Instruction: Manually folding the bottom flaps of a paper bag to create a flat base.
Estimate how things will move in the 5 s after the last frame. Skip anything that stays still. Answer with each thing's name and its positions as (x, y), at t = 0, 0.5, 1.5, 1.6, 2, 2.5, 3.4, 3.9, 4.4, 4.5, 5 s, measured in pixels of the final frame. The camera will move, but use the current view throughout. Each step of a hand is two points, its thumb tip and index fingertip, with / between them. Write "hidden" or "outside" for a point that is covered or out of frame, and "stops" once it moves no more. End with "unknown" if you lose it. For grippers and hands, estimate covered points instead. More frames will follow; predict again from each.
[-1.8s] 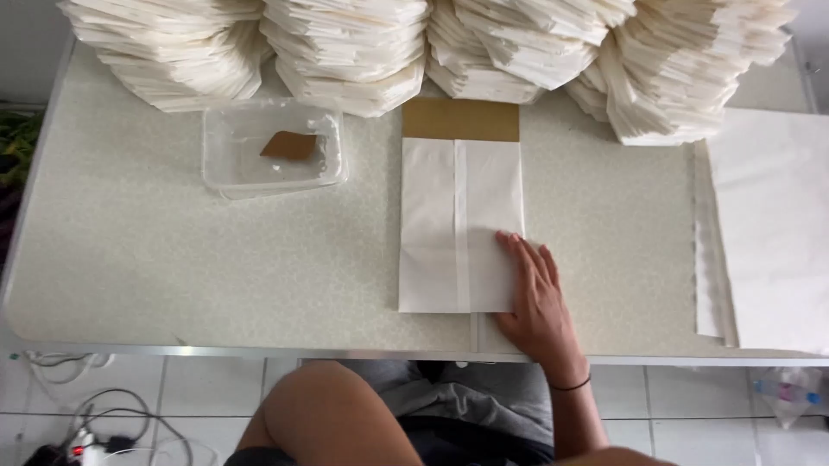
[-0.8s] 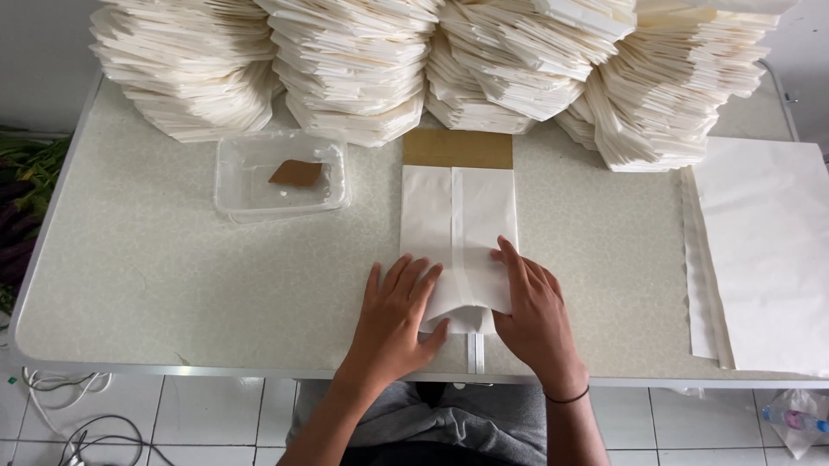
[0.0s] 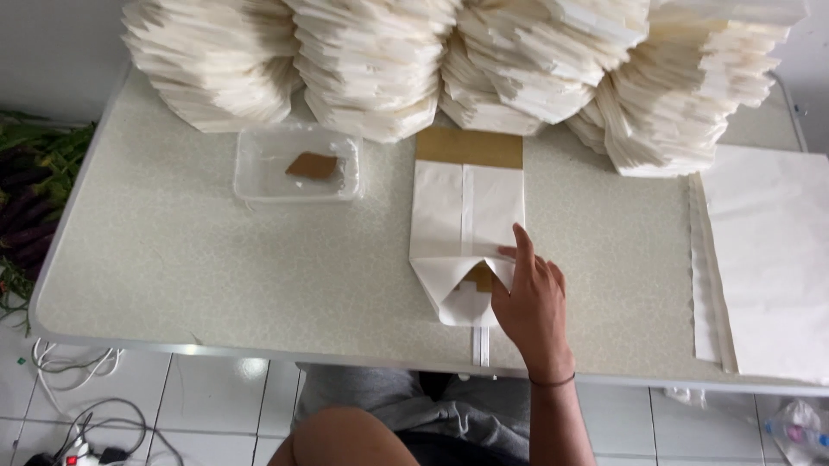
right hand: (482, 266)/(515, 226) (495, 261)/(512, 221) (508, 286)/(517, 227) (503, 284)/(511, 227) (491, 263)/(502, 223) (494, 288)/(506, 227) (485, 260)/(515, 187) (487, 248)/(512, 192) stops

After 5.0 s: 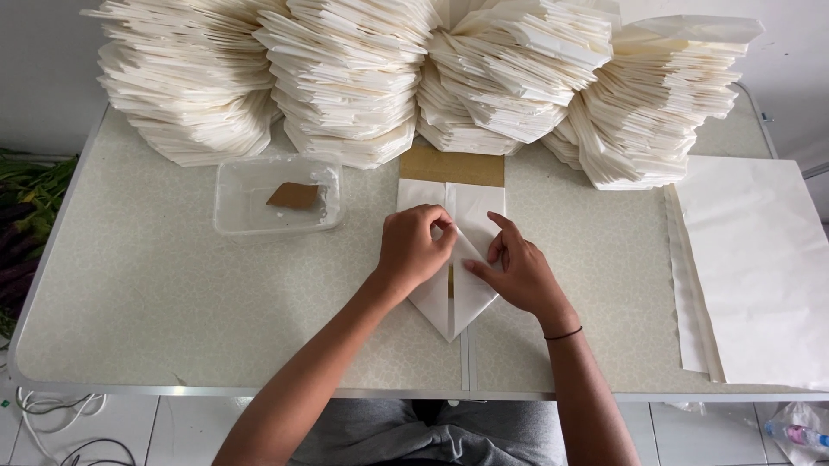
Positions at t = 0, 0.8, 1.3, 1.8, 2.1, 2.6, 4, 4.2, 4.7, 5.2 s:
left hand: (450, 227)/(450, 228) (425, 260)/(441, 228) (417, 260)/(441, 240) (437, 252)/(440, 227) (451, 249)/(442, 229) (449, 235)/(440, 227) (443, 229)/(439, 216) (444, 228)/(439, 216) (442, 235)/(436, 228) (446, 238)/(444, 231)
right hand: (472, 268)/(490, 218) (472, 267)/(490, 219) (470, 251)/(492, 218) (456, 231)/(501, 197) (452, 229)/(505, 192) (453, 230)/(502, 192) (455, 232)/(507, 190) (451, 227)/(507, 188) stops

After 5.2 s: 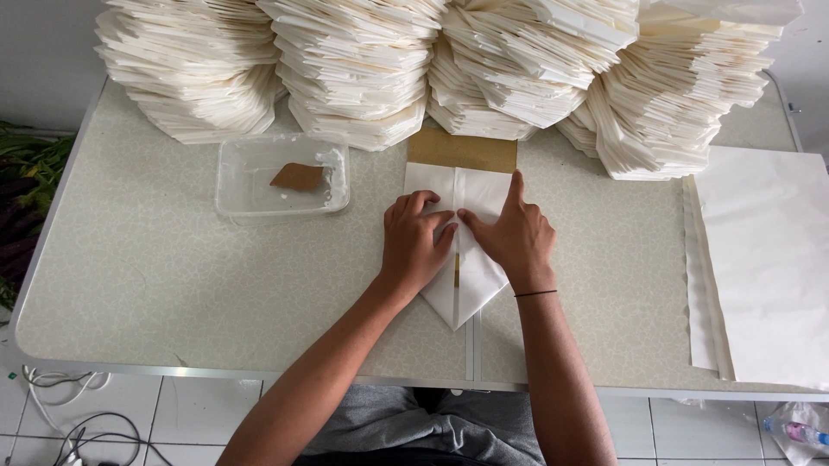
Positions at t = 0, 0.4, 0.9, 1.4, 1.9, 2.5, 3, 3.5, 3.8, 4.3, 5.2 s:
left hand: (454, 225)/(452, 218) (453, 230)/(454, 222) (447, 236)/(454, 219) (441, 244)/(456, 226) (438, 246)/(451, 223) (440, 246)/(452, 225) (441, 248)/(446, 219) stops
right hand: (461, 211)/(519, 175) (472, 214)/(512, 179) (474, 255)/(464, 208) (472, 258)/(462, 214) (494, 317)/(510, 260) (459, 288)/(477, 229) (444, 277)/(459, 219) (442, 271)/(456, 216) (441, 271)/(458, 216) (444, 267)/(467, 210) (448, 264)/(452, 208)

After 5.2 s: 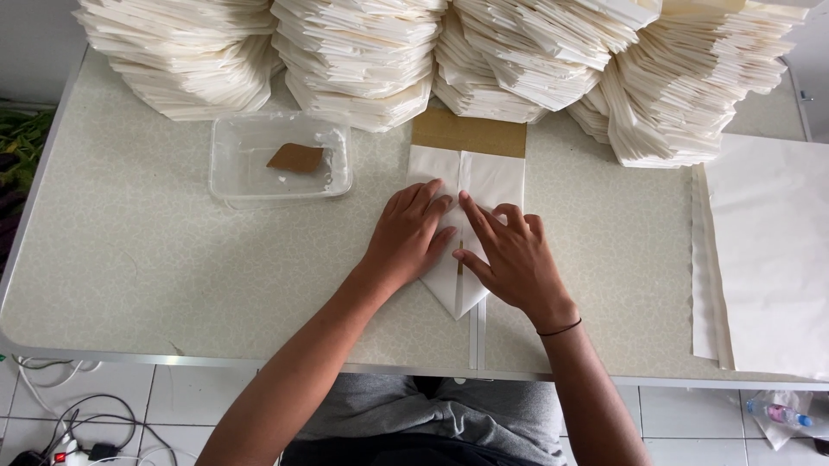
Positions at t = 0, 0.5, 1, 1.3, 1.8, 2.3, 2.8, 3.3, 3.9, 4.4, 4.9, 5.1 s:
left hand: (451, 229)/(450, 201) (463, 253)/(459, 203) (442, 275)/(440, 222) (442, 272)/(433, 228) (438, 273)/(430, 229) (461, 267)/(447, 215) (475, 263)/(455, 207) (465, 262)/(454, 208) (461, 255)/(455, 203) (467, 251)/(459, 207) (457, 236)/(459, 210) (450, 234)/(457, 206)
right hand: (454, 252)/(459, 193) (456, 253)/(460, 198) (454, 255)/(458, 198) (454, 254)/(460, 196) (457, 251)/(461, 196) (461, 250)/(465, 193) (476, 247)/(482, 190) (460, 247)/(459, 196) (456, 256)/(460, 202) (487, 244)/(498, 182) (512, 260)/(520, 205) (484, 301)/(503, 242)

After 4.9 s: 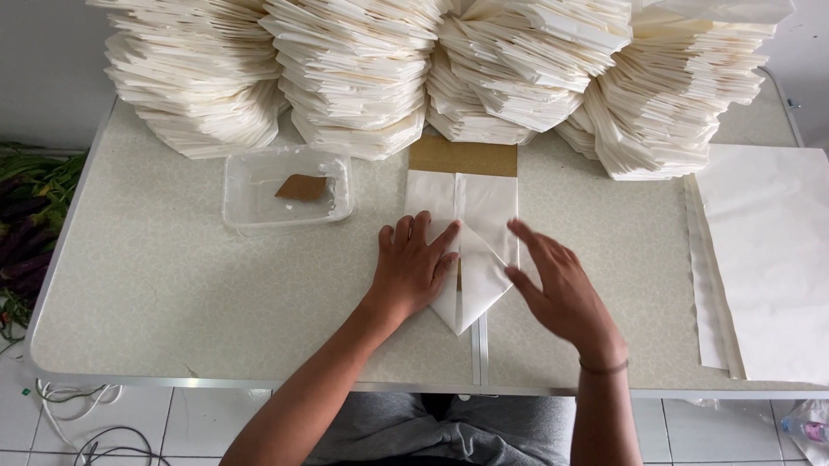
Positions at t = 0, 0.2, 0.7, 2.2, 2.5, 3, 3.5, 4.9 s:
left hand: (454, 253)/(455, 227) (448, 251)/(453, 224) (457, 256)/(462, 227) (437, 258)/(470, 229) (438, 258)/(469, 230) (438, 260)/(470, 230) (439, 258)/(467, 226) (433, 262)/(450, 242)
right hand: (506, 273)/(511, 220) (481, 314)/(497, 256) (461, 298)/(475, 241) (451, 360)/(486, 299) (431, 370)/(478, 308) (407, 394)/(455, 328) (418, 398)/(458, 332) (459, 275)/(458, 216)

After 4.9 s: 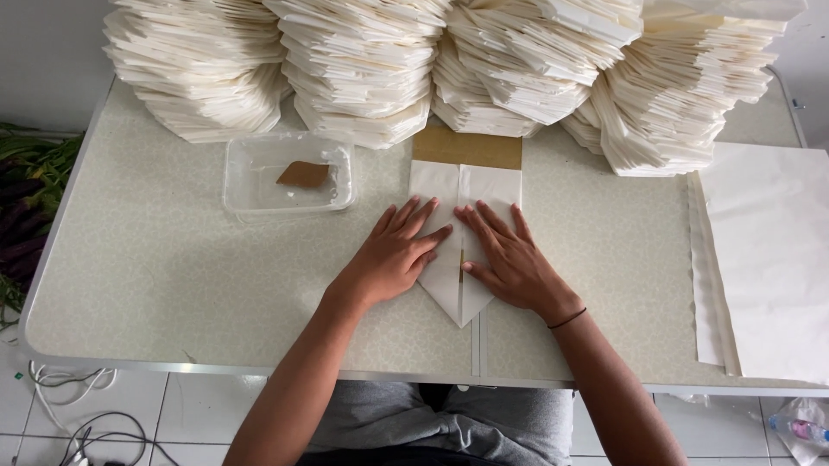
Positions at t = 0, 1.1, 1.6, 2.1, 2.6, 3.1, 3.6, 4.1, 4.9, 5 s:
left hand: (435, 253)/(452, 234) (452, 342)/(432, 288) (480, 388)/(446, 321) (468, 395)/(461, 327) (472, 382)/(468, 330) (472, 372)/(470, 322) (469, 368)/(466, 322) (437, 286)/(435, 249) (440, 245)/(455, 203) (440, 244)/(454, 201)
right hand: (461, 267)/(461, 208) (462, 268)/(468, 210) (462, 268)/(466, 211) (462, 267)/(467, 211) (487, 254)/(473, 211) (487, 251)/(493, 195) (484, 250)/(489, 194) (484, 246)/(493, 192) (489, 245)/(491, 196) (491, 244)/(493, 194)

